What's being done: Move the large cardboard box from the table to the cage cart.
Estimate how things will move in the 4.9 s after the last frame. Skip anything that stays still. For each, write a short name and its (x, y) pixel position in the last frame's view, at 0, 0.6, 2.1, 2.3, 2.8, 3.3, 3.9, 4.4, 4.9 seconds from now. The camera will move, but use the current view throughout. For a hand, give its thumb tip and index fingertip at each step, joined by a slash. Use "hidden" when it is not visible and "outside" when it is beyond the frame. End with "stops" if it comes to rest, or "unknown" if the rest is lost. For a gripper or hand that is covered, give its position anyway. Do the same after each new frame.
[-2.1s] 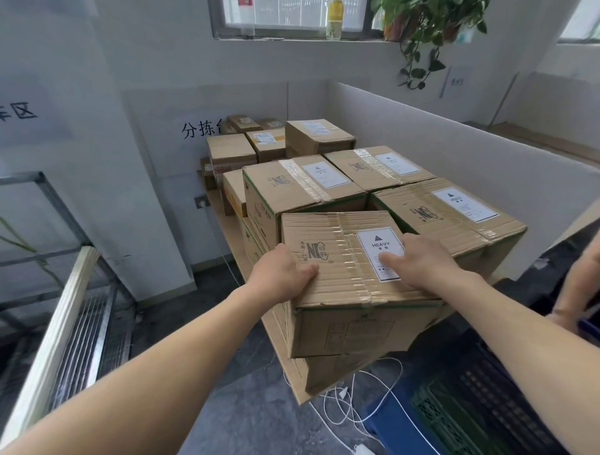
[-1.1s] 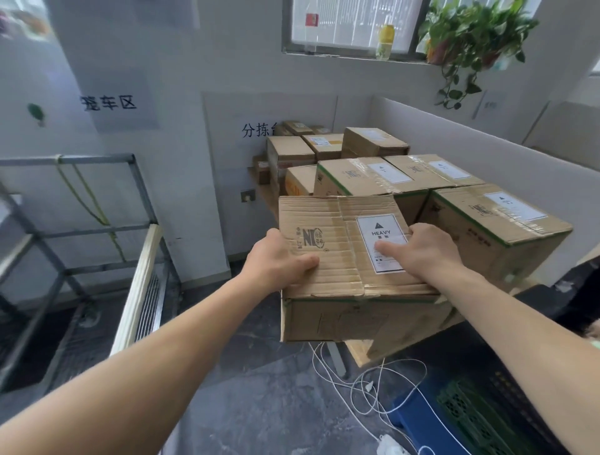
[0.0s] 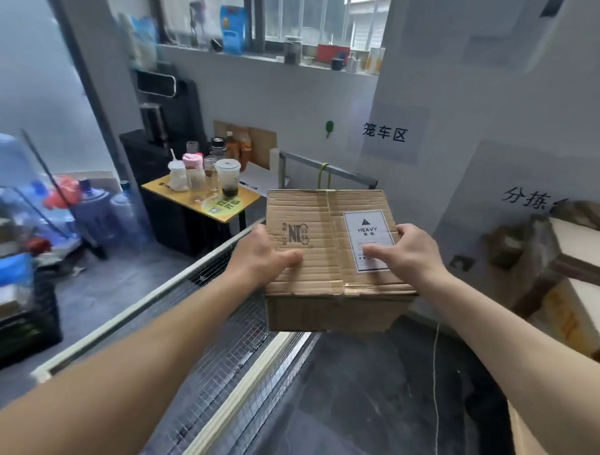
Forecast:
large cardboard box with HEAVY label: (333, 253) (257, 246) (188, 380) (184, 395) (172, 406) (166, 414) (163, 419) stops
left hand: (305, 252)/(277, 236) (230, 242)/(204, 235) (163, 380)/(137, 380) (158, 399)/(134, 401) (140, 422)/(130, 418) (137, 428)/(120, 426) (155, 366)/(131, 363) (188, 264)/(169, 255) (273, 196)/(256, 184)
right hand: (360, 246)/(380, 238) (277, 229)/(289, 215) (192, 347)/(195, 333) (188, 365)/(192, 352) (183, 380)/(181, 369) (180, 387)/(175, 374) (178, 338)/(177, 321) (206, 258)/(213, 245) (288, 198)/(298, 184)

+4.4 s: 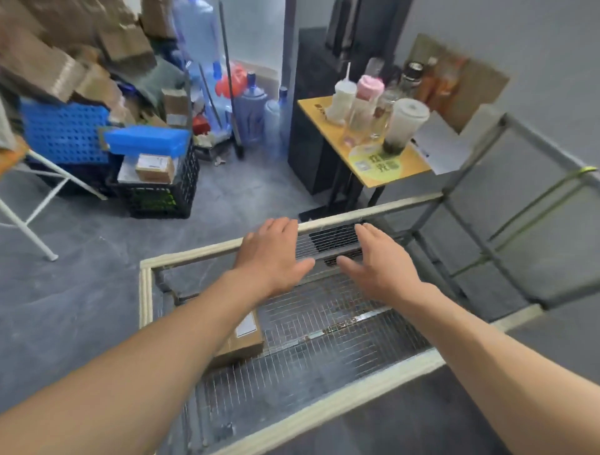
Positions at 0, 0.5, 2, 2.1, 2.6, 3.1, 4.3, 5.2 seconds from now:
left hand: (314, 255)/(297, 225) (551, 241)/(511, 190) unknown
right hand: (340, 255)/(357, 237) (571, 253)/outside unknown

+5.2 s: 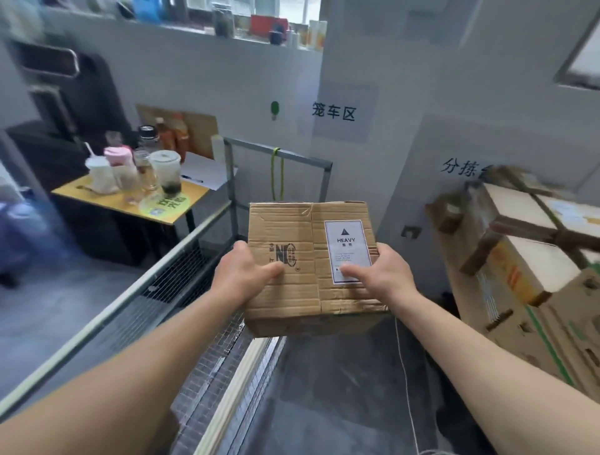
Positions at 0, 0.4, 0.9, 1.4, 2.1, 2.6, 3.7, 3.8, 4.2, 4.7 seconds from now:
large cardboard box with HEAVY label: (314, 265) (262, 242) (199, 255) (152, 290) (174, 342) (188, 364) (179, 374) stops
left hand: (284, 263)/(253, 255) (237, 239)/(212, 235) (183, 253)/(151, 262) (122, 293)/(93, 305) (152, 349)/(134, 357) (167, 377)/(153, 382) (157, 354)/(138, 359) (155, 340)/(135, 344) (166, 268)/(145, 264) (234, 206)/(211, 196)
right hand: (340, 265)/(360, 256) (284, 230)/(297, 218) (223, 229)/(228, 216) (164, 262)/(169, 246) (181, 313)/(181, 300) (191, 341)/(193, 329) (179, 332)/(173, 321) (177, 321)/(174, 307) (184, 256)/(186, 242) (254, 204)/(260, 194)

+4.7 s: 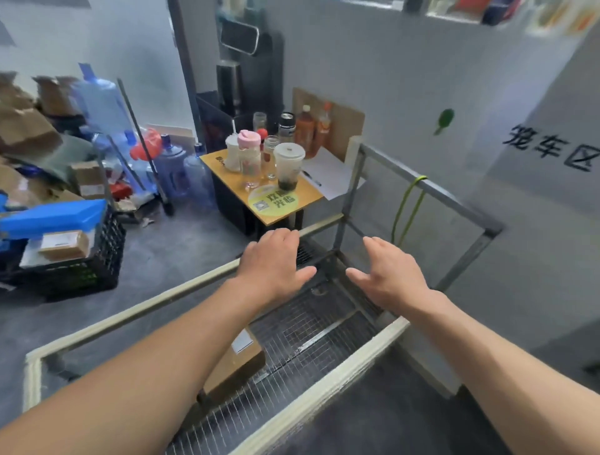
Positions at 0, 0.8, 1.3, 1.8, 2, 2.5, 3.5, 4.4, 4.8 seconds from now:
large cardboard box with HEAVY label: hidden hidden hidden hidden hidden hidden hidden outside (577, 448)
left hand: (315, 264)/(296, 234) (590, 344)/(552, 277) outside unknown
right hand: (348, 267)/(365, 251) outside outside unknown

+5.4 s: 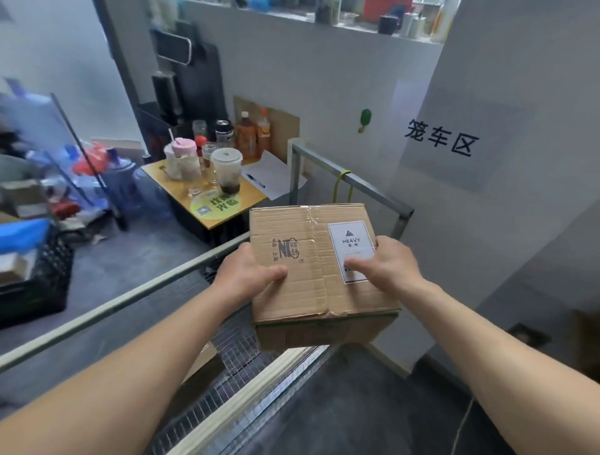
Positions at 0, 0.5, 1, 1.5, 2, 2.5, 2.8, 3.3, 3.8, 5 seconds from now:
large cardboard box with HEAVY label: (319, 272) (268, 268) (248, 282) (254, 311) (238, 322) (232, 317) (237, 321) stops
left hand: (289, 269)/(272, 255) (244, 279)/(224, 262) (230, 296)/(210, 290) (239, 324)/(224, 320) (223, 335)/(211, 331) (225, 333)/(211, 328) (228, 304)/(209, 299) (258, 237)/(243, 224) (373, 256)/(352, 225) outside
right hand: (344, 261)/(362, 259) (287, 266)/(299, 254) (265, 276)/(274, 262) (268, 301)/(270, 290) (252, 316)/(253, 303) (249, 312)/(251, 301) (249, 289)/(254, 273) (278, 236)/(289, 230) (400, 259)/(421, 247) outside

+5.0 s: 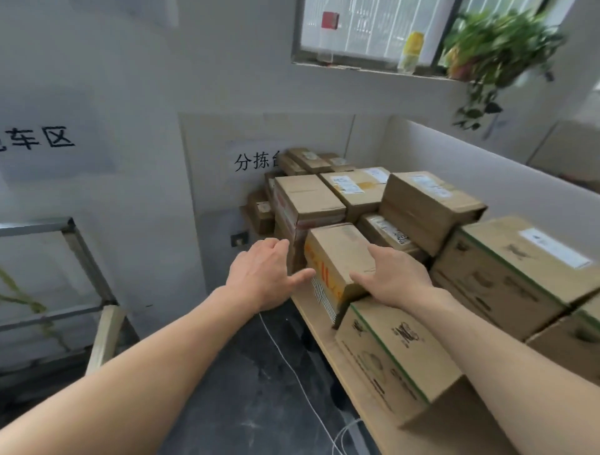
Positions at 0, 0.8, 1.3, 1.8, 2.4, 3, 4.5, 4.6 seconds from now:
large cardboard box with HEAVY label: (401, 355) (430, 344) (418, 354) (366, 376) (175, 389) (39, 355) outside outside
left hand: (315, 267)/(288, 241) (417, 333)/(381, 311) (396, 358)/(370, 336) (339, 382)/(307, 372) (144, 406)/(111, 411) outside outside outside
right hand: (349, 269)/(363, 258) (454, 332)/(456, 329) (433, 342)/(449, 345) (389, 368)/(404, 372) (208, 370)/(228, 357) (71, 334)/(89, 323) outside outside

